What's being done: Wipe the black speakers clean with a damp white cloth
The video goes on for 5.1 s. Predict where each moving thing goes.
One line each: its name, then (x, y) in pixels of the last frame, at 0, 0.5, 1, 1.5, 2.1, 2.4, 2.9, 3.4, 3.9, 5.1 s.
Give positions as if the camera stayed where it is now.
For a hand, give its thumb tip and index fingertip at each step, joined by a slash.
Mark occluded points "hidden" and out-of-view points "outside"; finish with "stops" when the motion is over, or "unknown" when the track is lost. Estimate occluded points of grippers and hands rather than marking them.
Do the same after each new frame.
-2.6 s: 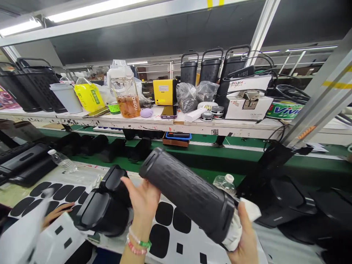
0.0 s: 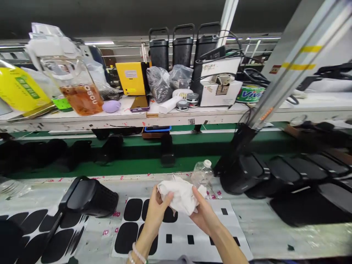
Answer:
white cloth: (179, 194) (187, 208) (170, 207) (173, 216) (165, 216) (168, 204) (176, 209) (178, 226) (177, 219) (267, 164)
left hand: (171, 191)/(166, 183) (168, 200)/(171, 203) (146, 189)/(147, 187) (159, 208)/(154, 186) (164, 212)/(166, 186) (159, 193)/(162, 178) (154, 206)/(154, 190) (161, 225)/(164, 206) (158, 200)/(153, 202) (195, 240)/(194, 234)
right hand: (191, 185)/(180, 186) (192, 205)/(193, 209) (196, 222)/(191, 220) (212, 216)/(205, 209) (180, 230)/(177, 226) (179, 206)/(173, 200) (186, 202)/(183, 188) (196, 215)/(192, 202) (198, 211)/(191, 212) (255, 159)/(256, 164)

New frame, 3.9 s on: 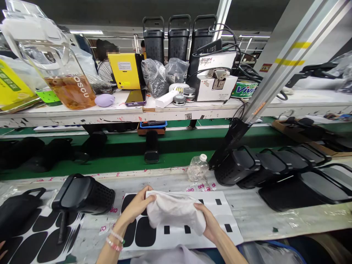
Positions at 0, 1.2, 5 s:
white cloth: (175, 210) (258, 156) (205, 185)
black speaker with handle: (237, 166) (240, 168) (146, 190)
left hand: (156, 194)/(152, 196) (192, 229)/(191, 224) unknown
right hand: (195, 202)/(188, 204) (247, 152)/(249, 156) (199, 183)/(194, 185)

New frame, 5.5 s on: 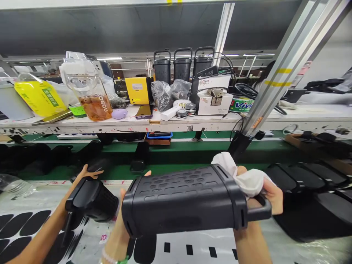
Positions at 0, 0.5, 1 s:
white cloth: (242, 175) (216, 171) (191, 167)
black speaker with handle: (187, 200) (190, 193) (175, 183)
left hand: (123, 185)/(146, 176) (144, 191)/(150, 192) (147, 190)/(148, 178)

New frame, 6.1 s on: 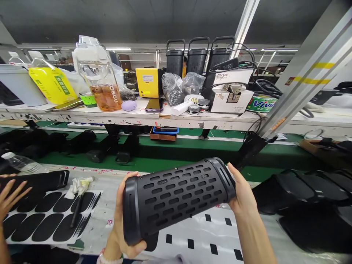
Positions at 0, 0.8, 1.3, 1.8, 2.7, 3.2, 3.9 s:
white cloth: hidden (183, 186) (204, 185) (227, 184) (187, 186) (212, 187) (196, 169)
black speaker with handle: (177, 197) (177, 179) (178, 197) (200, 204) (180, 190) (172, 198) (194, 199)
left hand: (147, 237)/(124, 182) (165, 212)/(126, 174) unknown
right hand: (224, 165)/(220, 168) (173, 204)/(169, 176) (214, 164)/(209, 165) (216, 192)/(218, 195) (171, 200)/(166, 179) (218, 179)/(208, 187) (213, 156)/(200, 168)

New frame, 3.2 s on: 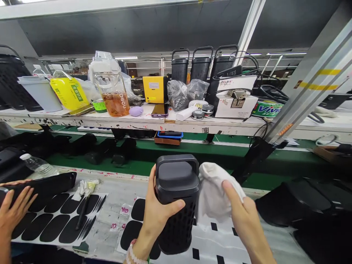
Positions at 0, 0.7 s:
white cloth: (217, 192) (201, 173)
black speaker with handle: (177, 202) (199, 203)
left hand: (182, 199)/(157, 164) (190, 223)/(178, 173)
right hand: (223, 184)/(213, 192) (218, 161)/(205, 173)

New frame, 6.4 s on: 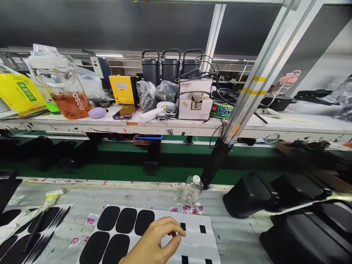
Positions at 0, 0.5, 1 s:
black speaker with handle: (250, 195) (150, 249) (4, 247)
left hand: (179, 236)/(185, 240) outside/(137, 228) unknown

